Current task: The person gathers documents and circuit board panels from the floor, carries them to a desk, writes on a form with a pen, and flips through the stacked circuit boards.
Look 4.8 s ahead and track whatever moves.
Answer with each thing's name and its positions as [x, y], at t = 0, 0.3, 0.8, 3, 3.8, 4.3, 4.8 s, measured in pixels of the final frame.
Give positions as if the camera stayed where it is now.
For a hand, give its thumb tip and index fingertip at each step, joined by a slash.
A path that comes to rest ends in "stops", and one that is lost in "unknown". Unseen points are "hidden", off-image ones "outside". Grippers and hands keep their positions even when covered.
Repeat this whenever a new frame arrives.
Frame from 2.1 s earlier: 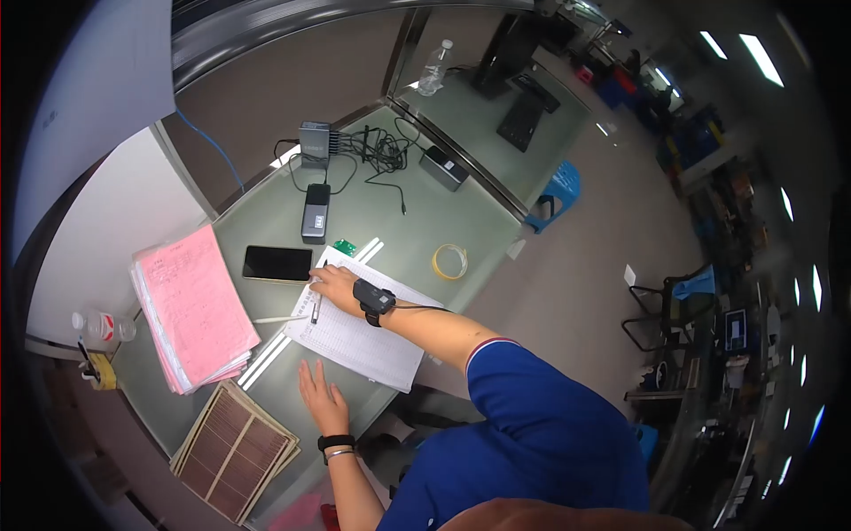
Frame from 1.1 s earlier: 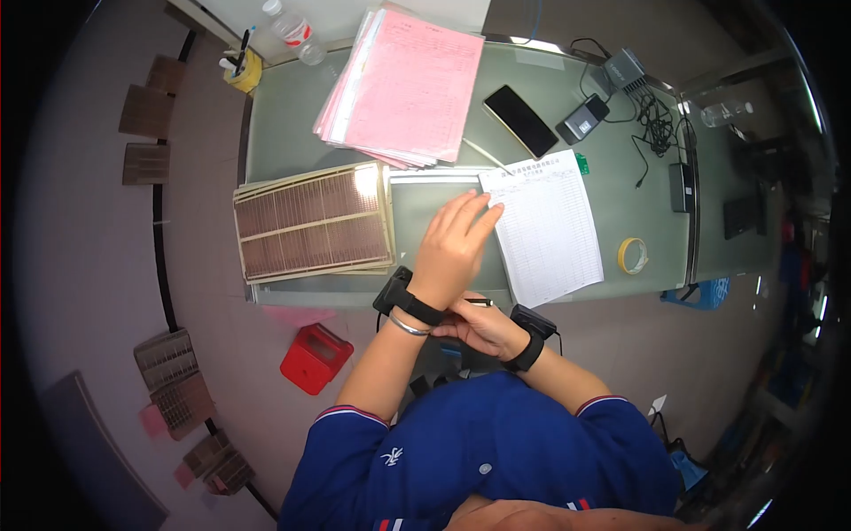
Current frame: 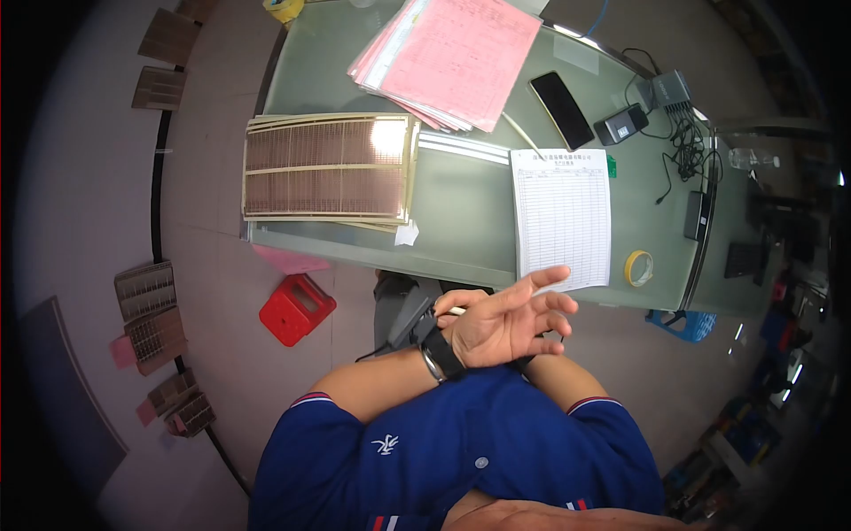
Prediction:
white pen with black cap: [456, 311] [492, 281] [540, 204] [547, 212] [548, 211] [549, 211] hidden
left hand: [533, 295]/[571, 282] [504, 343]/[502, 341] [467, 205]/[477, 196] unknown
right hand: [452, 306]/[441, 294] [480, 281]/[467, 283] [540, 213]/[535, 194] [521, 200]/[528, 203] unknown

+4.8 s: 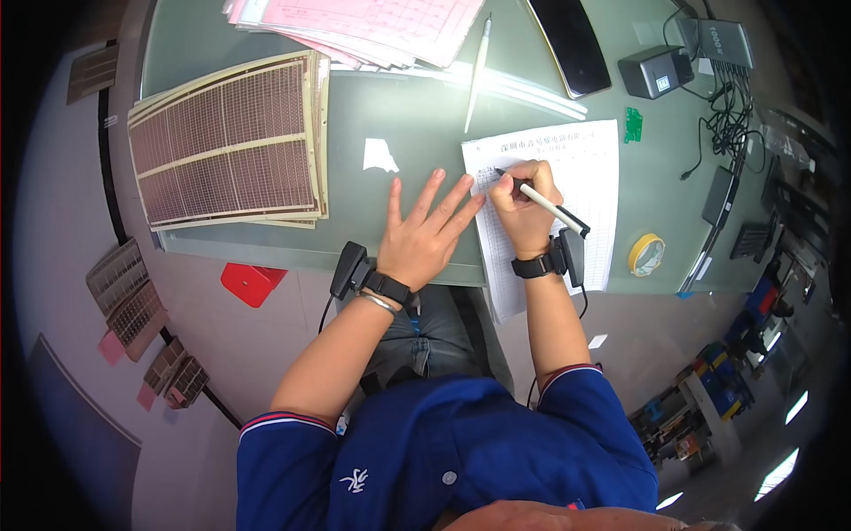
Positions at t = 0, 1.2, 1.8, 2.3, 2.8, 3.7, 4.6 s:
white pen with black cap: hidden [545, 199] [634, 176] [639, 179] [638, 177] [640, 176] [640, 184]

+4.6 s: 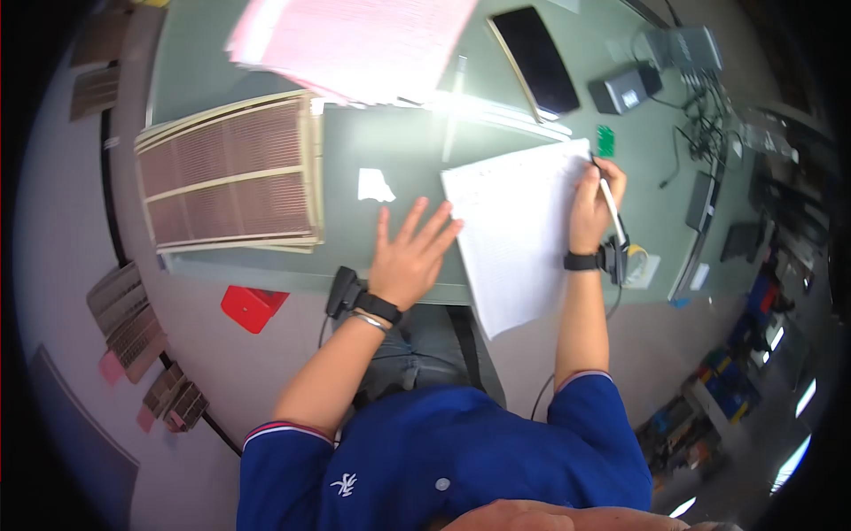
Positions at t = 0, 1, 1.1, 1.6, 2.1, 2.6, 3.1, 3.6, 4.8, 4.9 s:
white pen with black cap: [608, 196] [343, 157] [343, 157] hidden hidden hidden hidden hidden hidden hidden
pink document in plastic sleeve: hidden [228, 254] [228, 254] [228, 254] [228, 254] [228, 254] [228, 254] [228, 254] [240, 301] [241, 303]
stack of copper circuit board panels: hidden [263, 220] [263, 220] [263, 220] [263, 220] [263, 220] [263, 220] [263, 220] [271, 265] [272, 268]
left hand: [433, 252]/[460, 223] [187, 276]/[187, 265] [199, 275]/[201, 265] [207, 277]/[209, 264] [220, 288]/[223, 278] [281, 323]/[288, 310] unknown
right hand: [588, 171]/[592, 169] [312, 284]/[300, 260] [303, 307]/[290, 286] [324, 354]/[320, 339] [360, 390]/[361, 382] [378, 371]/[391, 370] [377, 376]/[389, 374] [343, 372]/[353, 372] [227, 301]/[229, 293] [228, 301]/[231, 294]

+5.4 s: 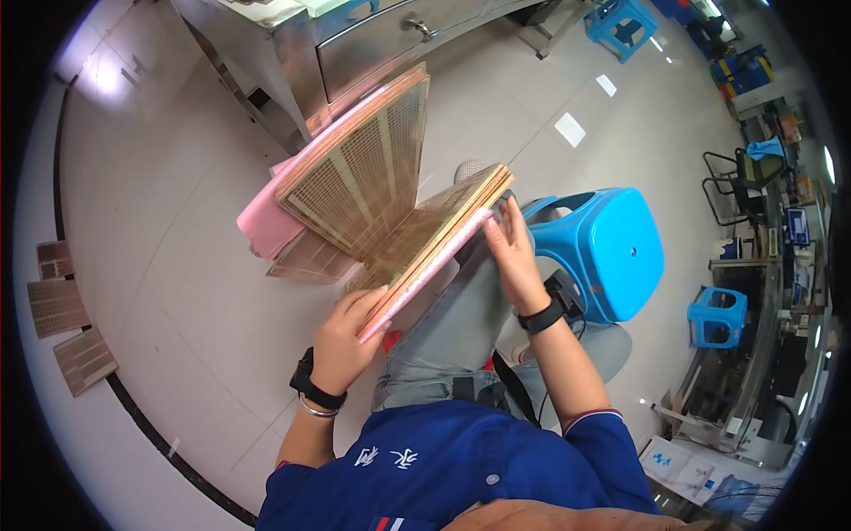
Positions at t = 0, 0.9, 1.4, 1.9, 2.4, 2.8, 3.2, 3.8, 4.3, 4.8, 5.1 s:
pink document in plastic sleeve: [432, 269] [433, 263] [429, 260] [428, 273] [632, 216] [698, 241] [639, 249] [627, 255] [625, 260] [622, 260] [617, 247]
stack of copper circuit board panels: [428, 246] [399, 222] [414, 237] [409, 235] [385, 213] [363, 213] [355, 223] [347, 221] stops
left hand: [384, 325]/[382, 290] [362, 300]/[347, 266] [380, 315]/[368, 285] [370, 306]/[351, 274] [299, 286]/[309, 281] [286, 279]/[296, 271] [284, 280]/[293, 272] [291, 283]/[298, 275] stops
right hand: [490, 222]/[496, 204] [496, 232]/[481, 213] [430, 237]/[420, 231] [463, 237]/[456, 227] [651, 270]/[651, 259] [682, 291]/[684, 279] [631, 303]/[626, 279] [662, 285]/[658, 279] [666, 284]/[653, 279] [665, 286]/[651, 279] [664, 289]/[665, 288]

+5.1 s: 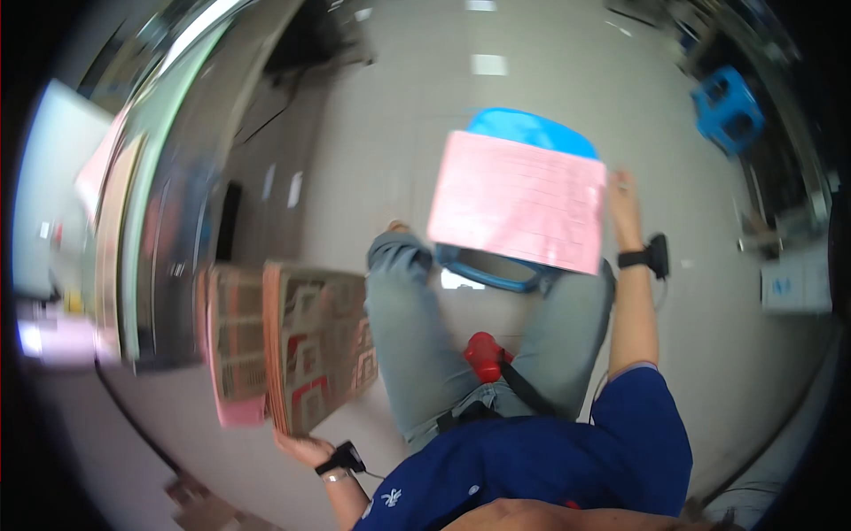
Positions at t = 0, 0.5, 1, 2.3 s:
stack of copper circuit board panels: [316, 345] [286, 356] [275, 389] [284, 392]
left hand: [273, 430]/[277, 419] [276, 437]/[277, 426] [289, 436]/[281, 429] unknown
right hand: [613, 175]/[619, 168] [368, 245]/[351, 226] [263, 372]/[251, 364] [282, 385]/[268, 367]

